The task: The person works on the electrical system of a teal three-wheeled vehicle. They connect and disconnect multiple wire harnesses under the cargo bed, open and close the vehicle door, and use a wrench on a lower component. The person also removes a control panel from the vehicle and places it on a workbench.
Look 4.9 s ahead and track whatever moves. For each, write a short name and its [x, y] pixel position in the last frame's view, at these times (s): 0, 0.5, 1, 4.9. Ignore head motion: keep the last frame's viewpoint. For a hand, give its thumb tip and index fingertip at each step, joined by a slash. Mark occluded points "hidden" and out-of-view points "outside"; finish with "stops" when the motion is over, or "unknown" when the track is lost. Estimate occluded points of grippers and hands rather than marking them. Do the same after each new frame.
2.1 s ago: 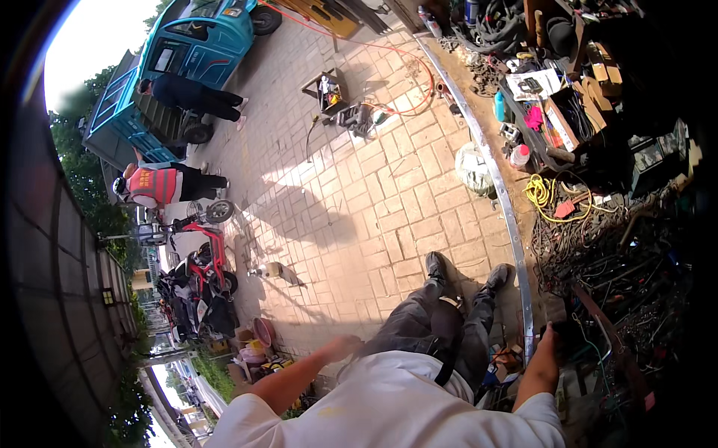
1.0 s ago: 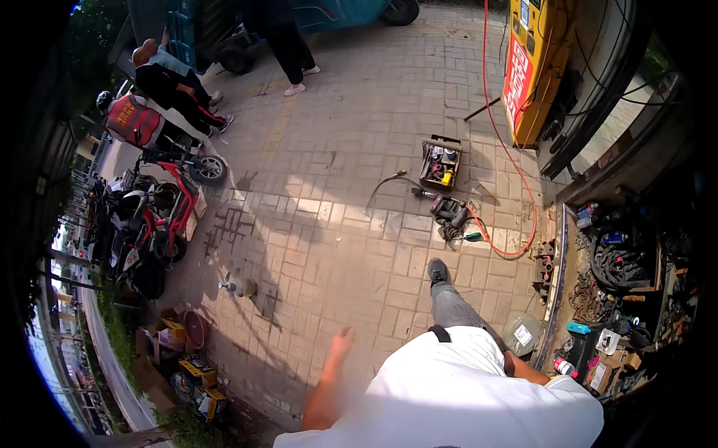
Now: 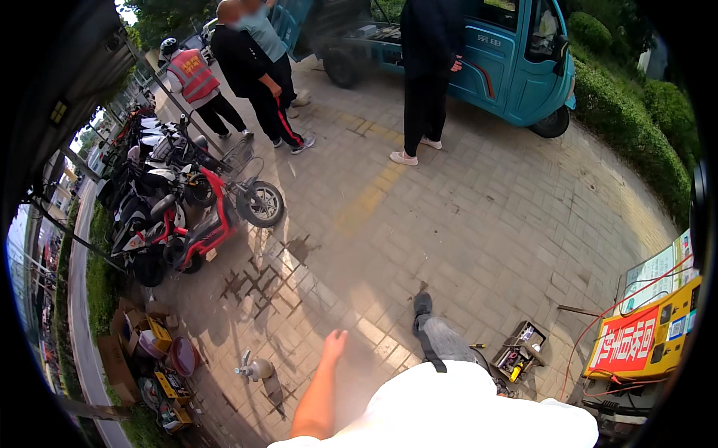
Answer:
left hand: [346, 333]/[343, 333] [328, 269]/[323, 271] [302, 173]/[300, 178] unknown
right hand: [488, 400]/[490, 400] [405, 162]/[405, 164] [421, 192]/[421, 196] [396, 67]/[397, 70]

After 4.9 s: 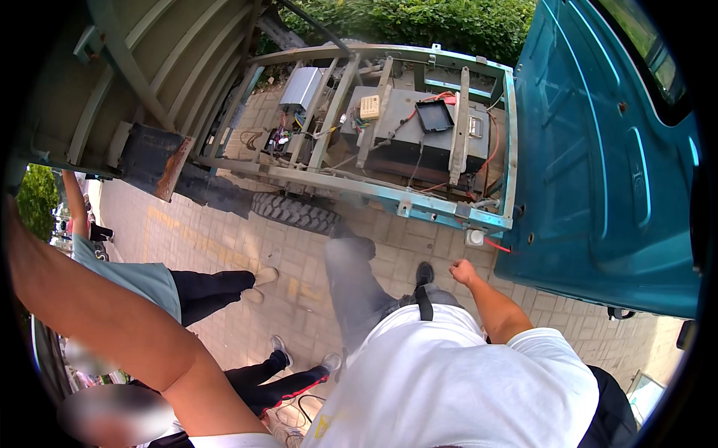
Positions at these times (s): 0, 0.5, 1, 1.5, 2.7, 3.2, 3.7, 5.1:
right hand: [450, 267]/[452, 269] [452, 272]/[453, 272] [433, 255]/[433, 255] [395, 183]/[397, 184] [386, 189]/[392, 188] [390, 188]/[395, 188] [364, 167]/[366, 160] [334, 137]/[333, 140]

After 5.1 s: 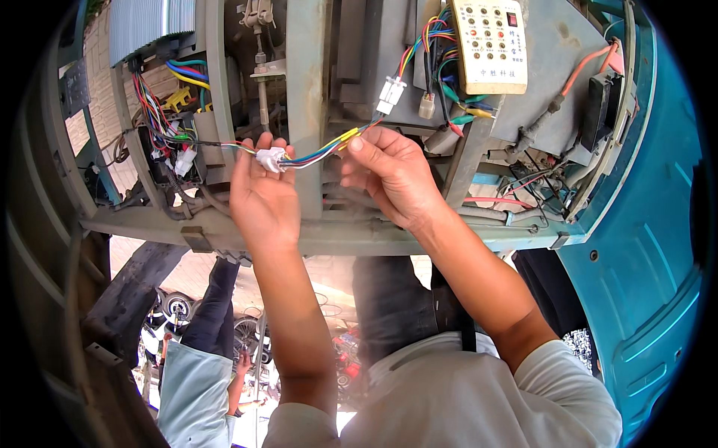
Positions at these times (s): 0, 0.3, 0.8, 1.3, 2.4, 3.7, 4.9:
cream electrical tester box with leads: [491, 45] [491, 45] [491, 45] [491, 45] [491, 45] [634, 68] [502, 41]
short adapter harness with white plugs: [332, 147] [349, 146] [340, 148] [346, 145] [352, 147] [316, 217] [229, 182]
left hand: [237, 153]/[251, 139] [340, 156]/[331, 144] [336, 159]/[329, 158] [345, 160]/[337, 154] [441, 119]/[434, 102] [382, 225]/[361, 197] [159, 147]/[152, 140]
right hand: [357, 139]/[349, 140] [362, 145]/[352, 143] [355, 136]/[347, 145] [357, 144]/[351, 146] [462, 61]/[435, 74] [631, 110]/[606, 96] [216, 193]/[223, 192]

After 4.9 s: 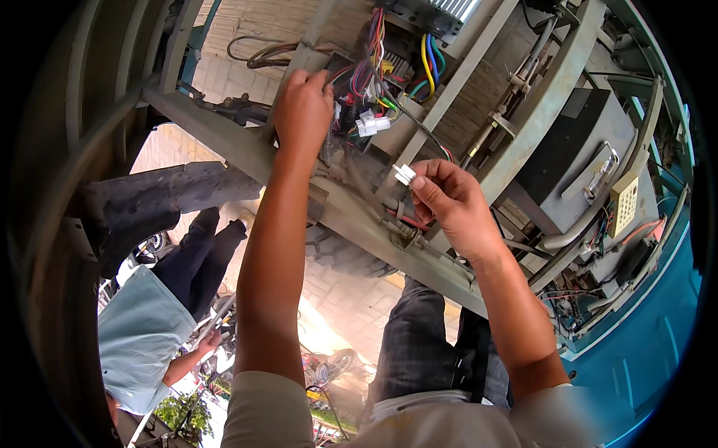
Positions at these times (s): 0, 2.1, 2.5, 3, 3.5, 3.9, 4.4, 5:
short adapter harness with white plugs: [406, 176] [410, 103] [448, 136] [447, 125] [370, 146] stops
left hand: [329, 87]/[325, 75] [393, 87]/[423, 92] [359, 97]/[355, 87] [343, 71]/[344, 70] [335, 70]/[345, 80] [335, 79]/[344, 80] [334, 80]/[337, 76] [329, 79]/[332, 72]
right hand: [416, 180]/[411, 182] [418, 107]/[408, 126] [446, 84]/[441, 94] [437, 78]/[443, 70] [488, 84]/[489, 65] [487, 84]/[491, 71] stops

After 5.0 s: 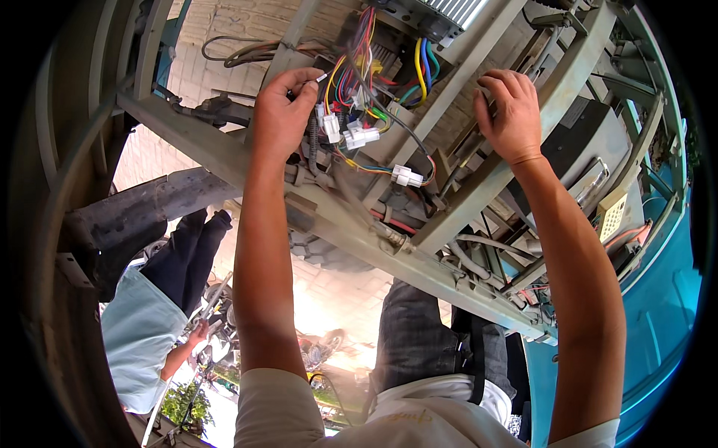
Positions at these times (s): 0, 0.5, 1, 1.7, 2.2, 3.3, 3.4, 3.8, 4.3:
short adapter harness with white plugs: [353, 165] [353, 165] [353, 165] [369, 162] [345, 160] [329, 152] [329, 151] [330, 152] [318, 151]
left hand: [314, 84]/[317, 75] [296, 74]/[298, 61] [286, 62]/[281, 53] [352, 145]/[340, 123] [331, 138]/[318, 118] [313, 96]/[307, 89] [315, 97]/[308, 90] [307, 120]/[303, 100] [299, 130]/[285, 116]

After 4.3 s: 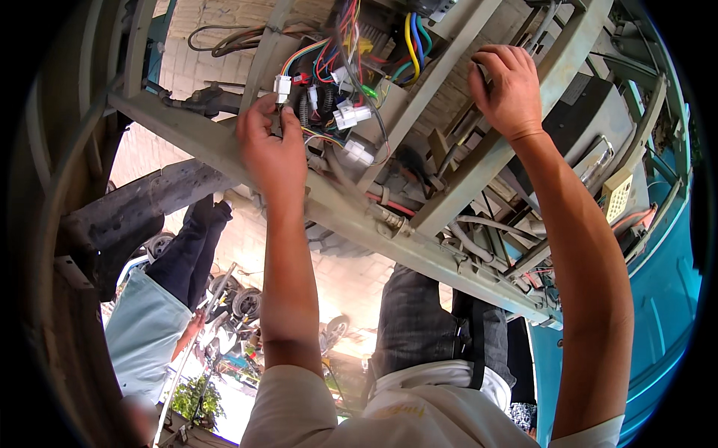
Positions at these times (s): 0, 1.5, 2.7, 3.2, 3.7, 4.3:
short adapter harness with white plugs: [309, 133] [340, 145] stops
left hand: [288, 113]/[273, 100] [315, 120]/[316, 116] [323, 121]/[306, 119] [324, 121]/[307, 118] [300, 118]/[287, 114] [323, 108]/[313, 95]

